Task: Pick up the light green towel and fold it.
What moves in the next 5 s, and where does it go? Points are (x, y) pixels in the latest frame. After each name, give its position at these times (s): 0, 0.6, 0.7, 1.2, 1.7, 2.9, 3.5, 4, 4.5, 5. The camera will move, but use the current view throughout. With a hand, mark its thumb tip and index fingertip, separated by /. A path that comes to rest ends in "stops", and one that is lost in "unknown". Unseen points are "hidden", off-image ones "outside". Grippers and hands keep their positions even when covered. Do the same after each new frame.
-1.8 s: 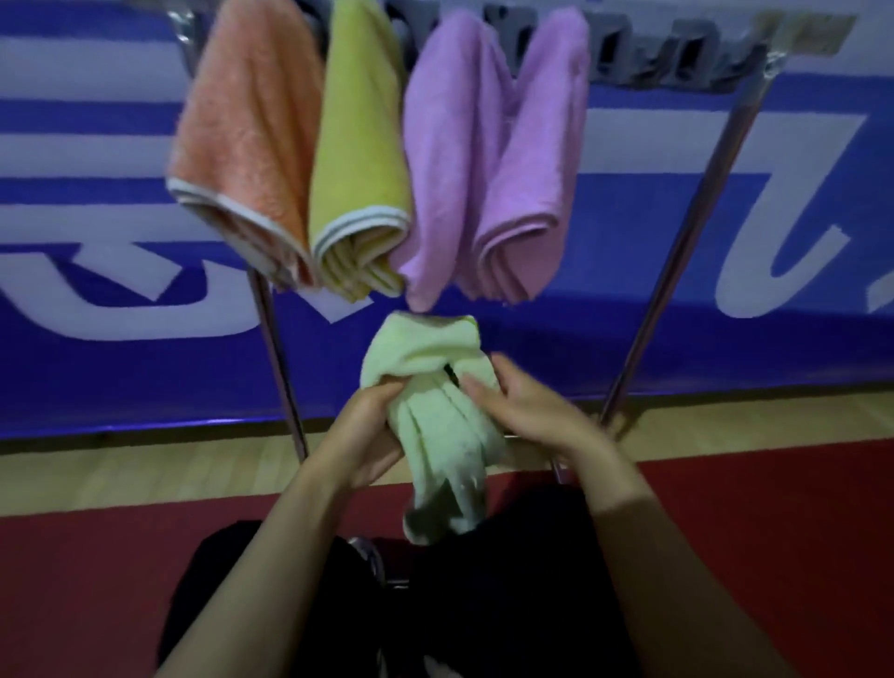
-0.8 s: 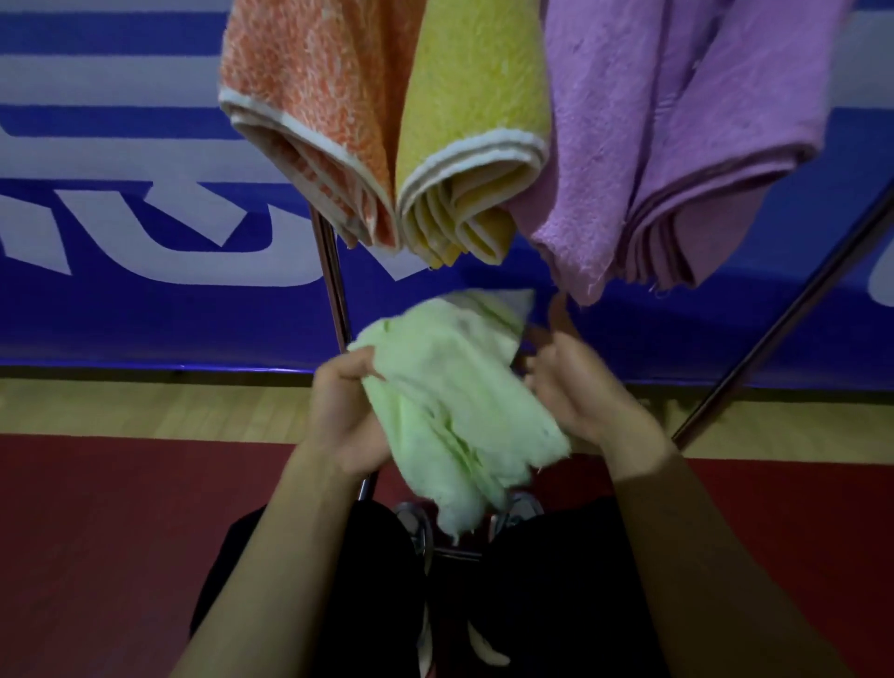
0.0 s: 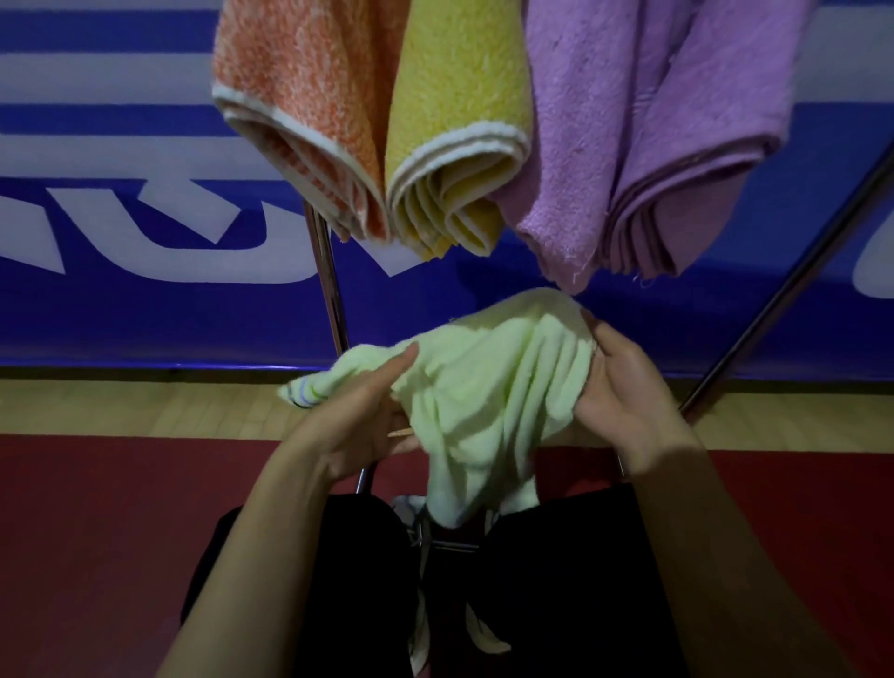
light green towel: (482, 391) (465, 436) (468, 440) (469, 436) (468, 453) (426, 442) (415, 433) (461, 461) (457, 446) (457, 446)
left hand: (431, 354)/(452, 376) (346, 391)/(361, 352) (324, 380)/(348, 349) (321, 395)/(345, 395) (327, 412)/(333, 402) (424, 365)/(424, 387) (309, 329)/(333, 352) (477, 377)/(466, 414) (456, 364)/(484, 374) (447, 354)/(466, 398)
right hand: (572, 317)/(540, 312) (582, 347)/(604, 316) (573, 352)/(567, 343) (593, 336)/(578, 318) (584, 342)/(590, 322) (442, 440)/(463, 430) (499, 410)/(523, 422) (455, 377)/(459, 371) (466, 377)/(476, 363) (469, 369)/(474, 369)

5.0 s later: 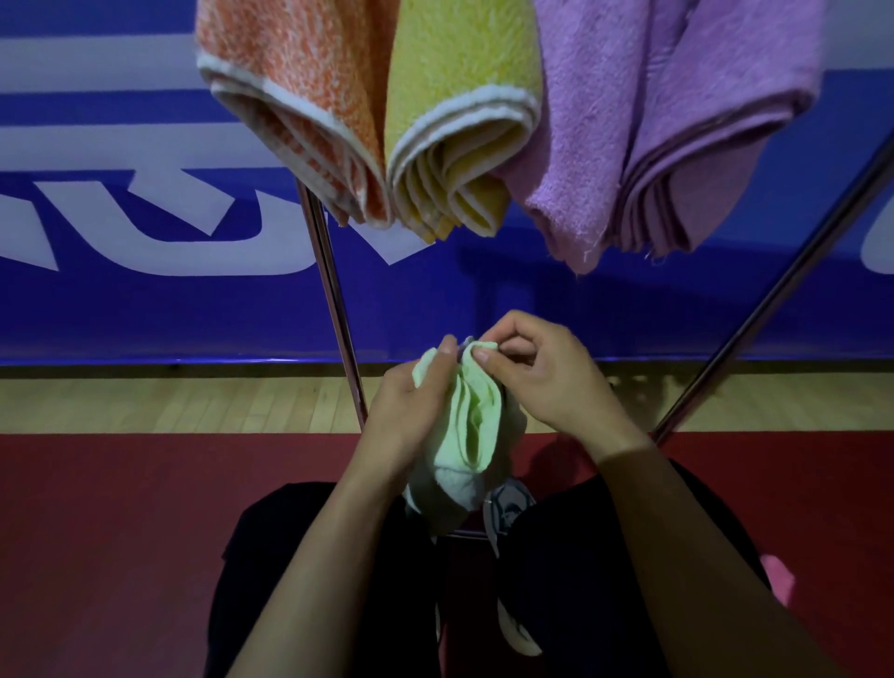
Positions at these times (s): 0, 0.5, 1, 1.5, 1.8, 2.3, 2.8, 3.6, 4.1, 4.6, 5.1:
light green towel: (465, 433) (452, 437) (467, 439) (470, 434) (489, 427) (516, 446) (515, 411) (468, 487) (464, 465) (453, 463) (515, 478)
left hand: (453, 340)/(473, 385) (445, 352)/(462, 356) (467, 363)/(479, 363) (465, 393)/(470, 383) (471, 420)/(454, 424) (403, 505)/(417, 486) (375, 407)/(398, 394) (411, 358)/(403, 365) (426, 344)/(440, 371) (334, 343)/(330, 359) (502, 395)/(494, 423)
right hand: (475, 355)/(481, 355) (481, 362)/(488, 360) (480, 358)/(498, 354) (499, 337)/(505, 341) (511, 338)/(512, 341) (602, 303)/(605, 305) (658, 314)/(650, 320) (521, 450)/(508, 461) (478, 533)/(476, 545) (559, 389)/(547, 400) (495, 398)/(507, 398)

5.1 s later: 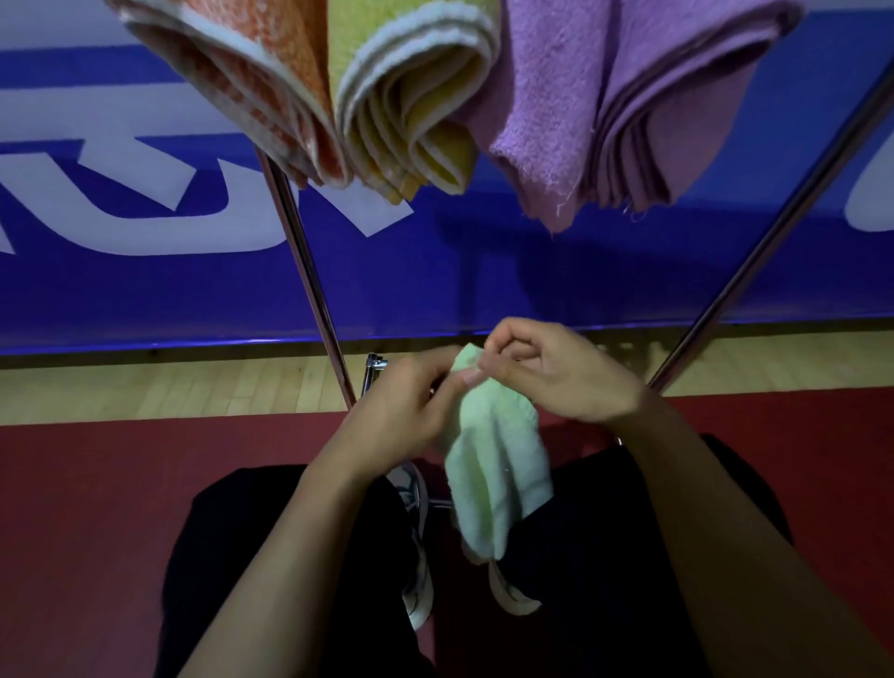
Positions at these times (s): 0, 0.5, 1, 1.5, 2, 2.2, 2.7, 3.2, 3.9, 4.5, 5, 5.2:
light green towel: (494, 447) (426, 432) (455, 389) (493, 422) (484, 430) (485, 437) (473, 437) (467, 420) (450, 425) (465, 436) (470, 454) (448, 452)
left hand: (479, 364)/(472, 393) (295, 293)/(309, 341) (355, 309)/(365, 346) (484, 356)/(482, 385) (504, 380)/(477, 357) (502, 376)/(475, 367) (493, 368)/(476, 354) (439, 342)/(432, 348) (411, 338)/(412, 344) (455, 375)/(467, 359) (463, 368)/(463, 377) (433, 365)/(441, 373)
right hand: (472, 367)/(485, 367) (503, 455)/(508, 440) (506, 340)/(489, 359) (490, 327)/(476, 337) (485, 333)/(477, 339) (486, 336)/(477, 341) (484, 329)/(476, 341) (498, 333)/(495, 340) (486, 393)/(466, 370) (465, 369)/(470, 366) (460, 388)/(487, 378) (468, 441)/(480, 419)

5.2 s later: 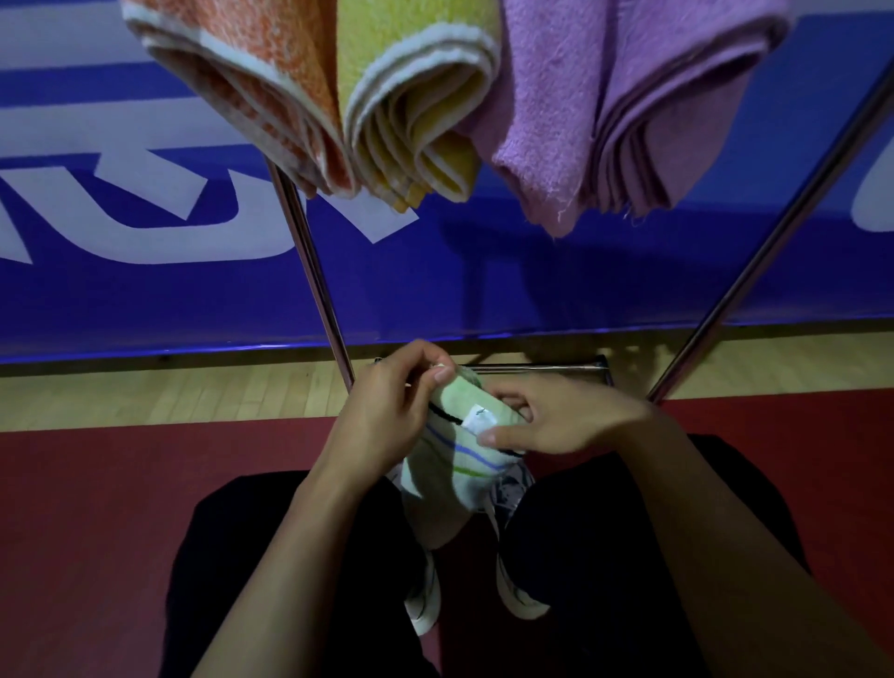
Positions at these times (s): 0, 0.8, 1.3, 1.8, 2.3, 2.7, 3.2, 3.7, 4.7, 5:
light green towel: (454, 454) (466, 452) (440, 450) (435, 442) (441, 460) (448, 429) (446, 447) (469, 401) (470, 396) (476, 381)
left hand: (439, 368)/(447, 376) (454, 386)/(461, 394) (416, 378)/(421, 384) (384, 381)/(389, 390) (388, 381)/(393, 388) (407, 380)/(409, 389) (385, 376)/(390, 386) (384, 336)/(393, 347) (385, 326)/(403, 337) (381, 319)/(402, 330)
right hand: (474, 443)/(486, 421) (494, 406)/(524, 421) (521, 415)/(485, 411) (495, 416)/(501, 421) (493, 441)/(501, 411) (503, 415)/(521, 416) (493, 414)/(526, 414) (513, 359)/(542, 355) (529, 309)/(521, 302) (539, 300)/(526, 304)

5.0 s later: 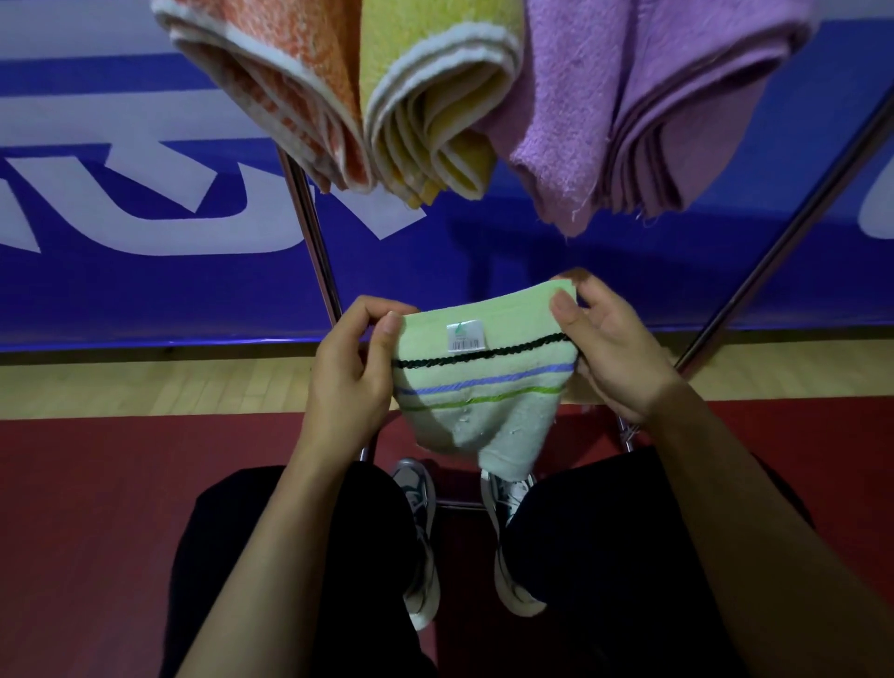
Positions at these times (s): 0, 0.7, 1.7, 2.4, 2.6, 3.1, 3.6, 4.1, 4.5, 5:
light green towel: (485, 377) (525, 386) (431, 384) (472, 384) (473, 390) (494, 392) (488, 397) (510, 435) (460, 416) (445, 424)
left hand: (392, 314)/(412, 326) (489, 386)/(469, 363) (391, 331)/(368, 288) (411, 345)/(412, 325) (407, 350)/(417, 354) (439, 376)/(426, 333) (437, 397)/(427, 406) (504, 408)/(497, 371) (450, 350)/(461, 347) (423, 336)/(422, 310)
right hand: (548, 299)/(536, 302) (577, 287)/(543, 288) (499, 331)/(469, 341) (532, 338)/(515, 320) (524, 359)/(516, 334) (530, 342)/(527, 320) (526, 348)/(511, 317) (491, 363)/(482, 323) (504, 381)/(500, 386) (501, 371)/(491, 383)

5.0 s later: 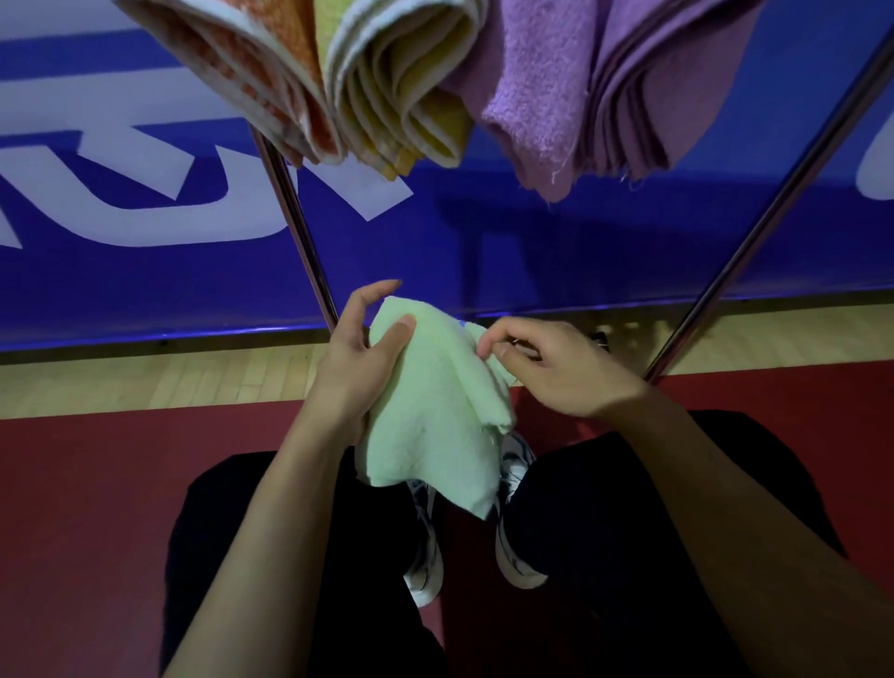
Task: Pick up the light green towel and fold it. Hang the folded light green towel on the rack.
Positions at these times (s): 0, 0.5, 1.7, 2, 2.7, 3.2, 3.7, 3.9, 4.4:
light green towel: (436, 403) (448, 401) (459, 399) (451, 398) (527, 401) (722, 418) outside outside outside
left hand: (409, 314)/(408, 288) (440, 337)/(398, 359) (424, 360)/(377, 367) (433, 354)/(372, 364) (492, 418)/(473, 405) (832, 237)/(786, 283) unknown
right hand: (491, 347)/(481, 359) (481, 394)/(488, 361) (508, 342)/(510, 348) (500, 358)/(504, 351) (569, 329)/(560, 335) (782, 266)/(755, 311) outside outside outside

